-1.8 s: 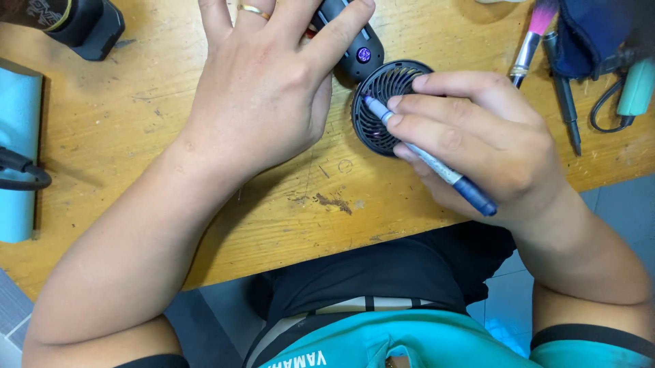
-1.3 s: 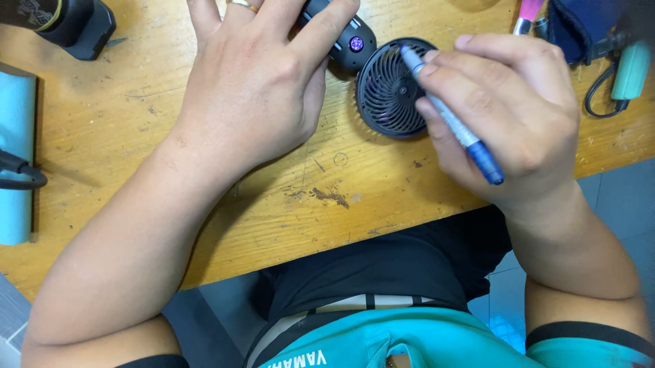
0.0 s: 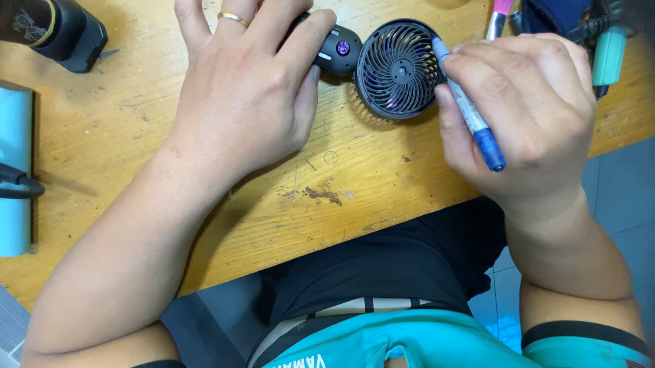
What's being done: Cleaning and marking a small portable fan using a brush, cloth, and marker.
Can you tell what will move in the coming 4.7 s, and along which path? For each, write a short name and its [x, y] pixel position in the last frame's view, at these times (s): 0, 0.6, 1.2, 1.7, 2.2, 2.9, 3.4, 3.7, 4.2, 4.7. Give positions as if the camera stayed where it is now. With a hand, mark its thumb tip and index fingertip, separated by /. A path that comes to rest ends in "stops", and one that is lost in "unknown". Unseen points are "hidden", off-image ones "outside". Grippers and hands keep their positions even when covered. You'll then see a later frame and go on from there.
black handheld fan: [370, 63] [384, 65] [382, 62] [381, 64] [410, 68] [386, 83] [334, 44] [335, 10] [343, 37] [349, 40]
blue and silver marker: [468, 106] [460, 75] [473, 62] [525, 55] outside [575, 214] [502, 185] [567, 92] [534, 53] [567, 99]
left hand: [310, 58]/[325, 17] [325, 92]/[325, 49] [324, 98]/[320, 59] [326, 109]/[323, 60] [330, 124]/[353, 67] [338, 116]/[346, 47] [326, 92]/[310, 36] [326, 98]/[337, 41] [338, 109]/[351, 69] [297, 91]/[334, 95]
right hand: [442, 80]/[445, 56] [431, 55]/[434, 29] [430, 49]/[432, 20] [469, 51]/[480, 14] outside [523, 227]/[560, 182] [438, 164]/[470, 138] [493, 86]/[528, 54] [462, 53]/[487, 29] [480, 117]/[500, 75]

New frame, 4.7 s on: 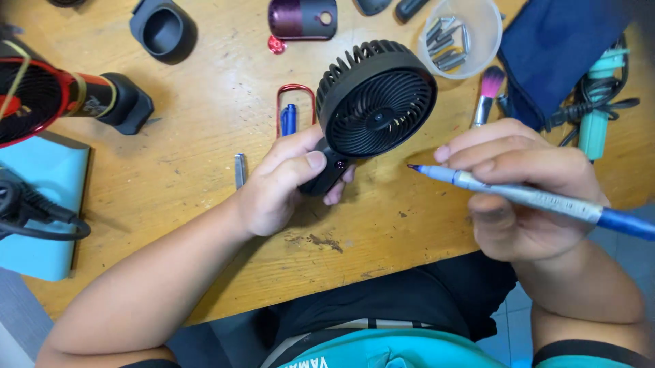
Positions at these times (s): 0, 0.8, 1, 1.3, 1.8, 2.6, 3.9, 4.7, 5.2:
blue and silver marker: [537, 198] [451, 199] [446, 211] [434, 219] [443, 207] [450, 195] [446, 196] [443, 191] [441, 194]
left hand: [318, 159]/[349, 159] [313, 137]/[353, 124] [313, 142]/[350, 130] [314, 148]/[346, 136] [318, 142]/[347, 124] [320, 144]/[347, 118] [320, 142]/[347, 121] [322, 144]/[348, 111] [321, 144]/[349, 113]
right hand: [469, 201]/[487, 168] [386, 187]/[400, 169] [389, 195]/[401, 179] [382, 196]/[391, 184] [389, 189]/[396, 173] [387, 179]/[397, 168] [384, 182]/[395, 170] stops

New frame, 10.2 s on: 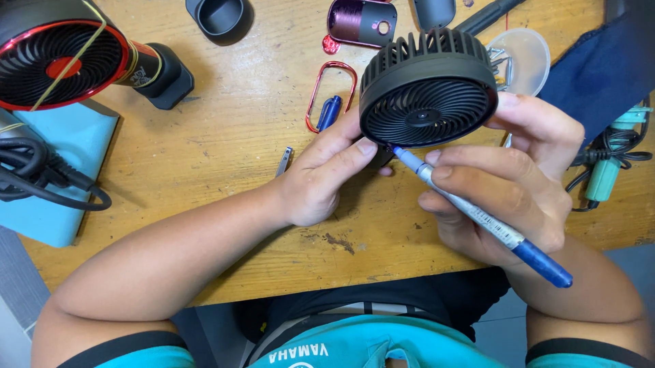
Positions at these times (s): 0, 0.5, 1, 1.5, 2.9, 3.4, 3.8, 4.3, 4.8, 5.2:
black handheld fan: [421, 102] [423, 103] [425, 155] [416, 206] [416, 201] [418, 197] [417, 197] [417, 201] [430, 172] [430, 160]
blue and silver marker: [481, 216] [488, 217] [543, 234] [536, 195] [528, 209] [532, 203] [531, 205] [526, 213] [549, 191] [542, 207]
left hand: [372, 145]/[407, 110] [373, 145]/[406, 106] [377, 159]/[405, 168] [376, 181]/[400, 202] [384, 179]/[406, 194] [386, 177]/[406, 195] [385, 179]/[407, 194] [384, 180]/[407, 193] [388, 172]/[414, 164] [390, 166]/[417, 153]
right hand: [417, 196]/[432, 178] [418, 195]/[433, 179] [466, 213]/[494, 197] [468, 207]/[475, 185] [443, 202]/[457, 191] [446, 195]/[460, 182] [446, 197]/[459, 186] [440, 206]/[456, 193] [470, 185]/[494, 161] [454, 188]/[475, 168]

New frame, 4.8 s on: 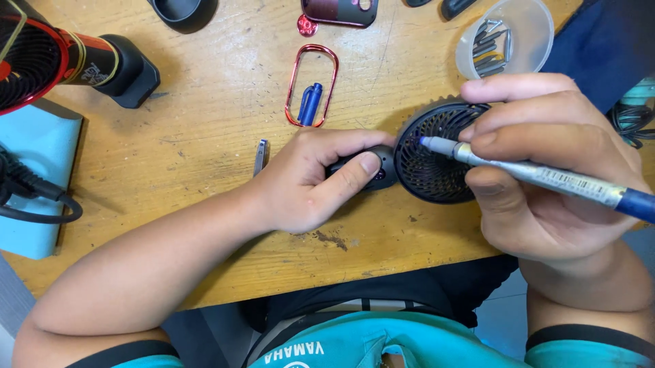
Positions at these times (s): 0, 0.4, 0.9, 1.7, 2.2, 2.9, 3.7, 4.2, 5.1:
black handheld fan: [416, 160] [415, 148] [418, 138] stops
blue and silver marker: [542, 176] [535, 194] [524, 189] [532, 179] [530, 180] [529, 183] [533, 174] [535, 173] [537, 169]
left hand: [372, 163]/[399, 152] [373, 157]/[401, 141] [375, 153]/[398, 139] [375, 153]/[399, 140] [375, 154]/[400, 141] [374, 153]/[399, 141] [375, 152]/[401, 145] [373, 151]/[401, 144] [372, 150]/[401, 138]
right hand: [457, 173]/[483, 146] [441, 177]/[462, 154] [427, 170]/[447, 156] [437, 174]/[456, 153] [431, 182]/[448, 163] [427, 185]/[446, 166] [438, 182]/[460, 158] [436, 179]/[455, 163] [435, 180]/[462, 159]

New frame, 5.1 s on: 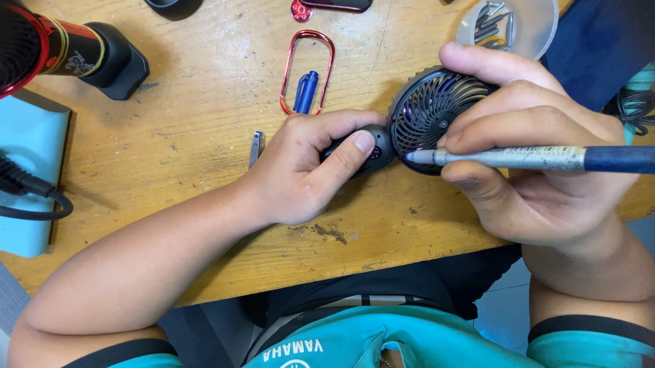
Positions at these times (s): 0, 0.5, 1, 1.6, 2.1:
right hand: [432, 172]/[458, 150] [436, 170]/[462, 156] [439, 170]/[460, 161] stops

